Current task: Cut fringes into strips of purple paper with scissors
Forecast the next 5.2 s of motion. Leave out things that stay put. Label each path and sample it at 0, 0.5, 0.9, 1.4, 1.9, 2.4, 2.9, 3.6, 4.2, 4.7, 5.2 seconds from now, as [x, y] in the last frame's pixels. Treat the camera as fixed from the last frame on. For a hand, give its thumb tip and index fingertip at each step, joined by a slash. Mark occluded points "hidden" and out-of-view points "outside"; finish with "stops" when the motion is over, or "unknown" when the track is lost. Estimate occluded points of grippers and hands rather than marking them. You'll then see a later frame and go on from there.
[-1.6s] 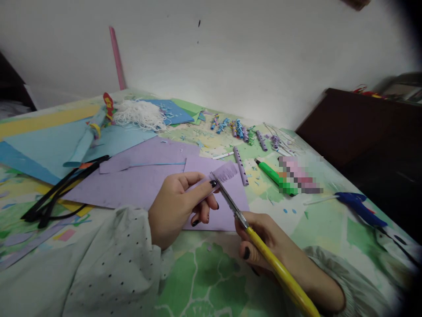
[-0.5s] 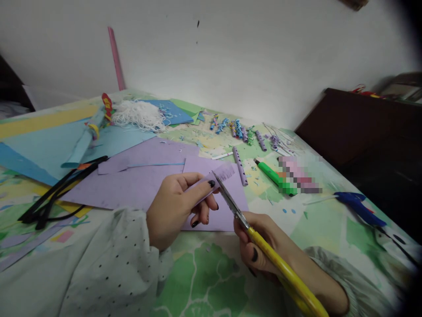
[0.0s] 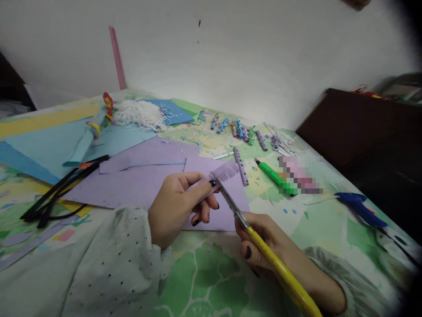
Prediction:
right hand: [235, 248]/[248, 250] [244, 249]/[251, 250] [240, 253]/[247, 250] [232, 250]/[250, 248] [232, 251]/[251, 249] [236, 251]/[249, 251] [235, 249]/[249, 250] [235, 248]/[250, 248] [247, 250]/[249, 247] [234, 250]/[250, 249] [233, 249]/[252, 249]

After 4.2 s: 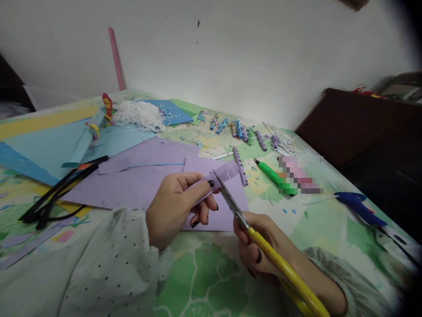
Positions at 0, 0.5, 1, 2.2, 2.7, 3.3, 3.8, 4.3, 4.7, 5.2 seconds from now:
yellow-handled scissors: [254, 235] [252, 234] [251, 234] [253, 235] [251, 233] [264, 229] [254, 210] [274, 241] stops
fringed purple paper strip: [215, 177] [216, 176] [216, 177] [215, 177] [216, 176] [208, 170] [217, 177] [239, 212] stops
left hand: [218, 181]/[218, 197] [220, 183]/[216, 200] [220, 182]/[214, 201] [218, 182]/[217, 200] [217, 182]/[215, 202] [215, 174]/[215, 182] [223, 181]/[219, 191] [240, 215]/[231, 234] [240, 222]/[233, 238] [236, 218]/[226, 233]
right hand: [246, 251]/[248, 247] [233, 251]/[250, 250] [232, 250]/[251, 249] [238, 254]/[249, 252] [234, 250]/[247, 251] [248, 249]/[262, 242] [260, 219]/[249, 192] [258, 203]/[244, 185] [253, 217]/[244, 193] [260, 214]/[247, 198]

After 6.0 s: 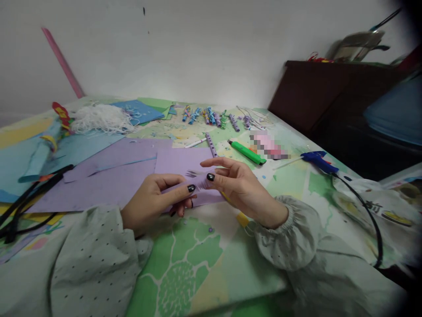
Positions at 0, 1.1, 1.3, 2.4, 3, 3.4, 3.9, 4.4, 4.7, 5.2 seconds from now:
yellow-handled scissors: [220, 185] [220, 185] [223, 181] [228, 171] [230, 192] [227, 194] [229, 200] stops
fringed purple paper strip: [198, 182] [191, 176] [183, 174] [169, 156] [168, 173] [165, 180] [170, 178] [176, 175] stops
left hand: [196, 188]/[191, 204] [194, 183]/[193, 190] [191, 178]/[190, 185] [174, 163]/[174, 165] [176, 171]/[181, 176] [177, 177]/[184, 181] [183, 178]/[187, 178] [190, 183]/[190, 182] [186, 176]/[188, 184] [185, 176]/[188, 185]
right hand: [207, 180]/[204, 165] [223, 172]/[221, 163] [233, 188]/[224, 177] [223, 184]/[226, 177] [231, 205]/[229, 206] [225, 206]/[230, 208] [214, 229]/[233, 208] [219, 227]/[238, 206] [219, 223]/[239, 204] [219, 219]/[235, 204]

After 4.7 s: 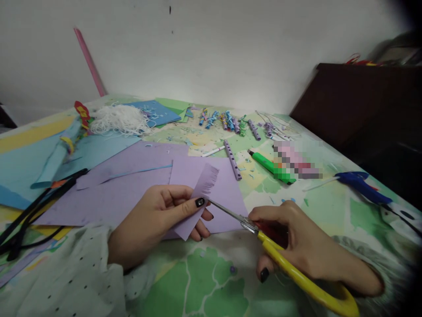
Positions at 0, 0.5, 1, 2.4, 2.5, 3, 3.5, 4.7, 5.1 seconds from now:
right hand: [248, 270]/[273, 246] [247, 264]/[268, 246] [245, 262]/[267, 245] [248, 266]/[269, 248] [247, 266]/[270, 248] [248, 266]/[271, 248] [245, 268]/[271, 248] [247, 267]/[269, 252] [243, 270]/[267, 250]

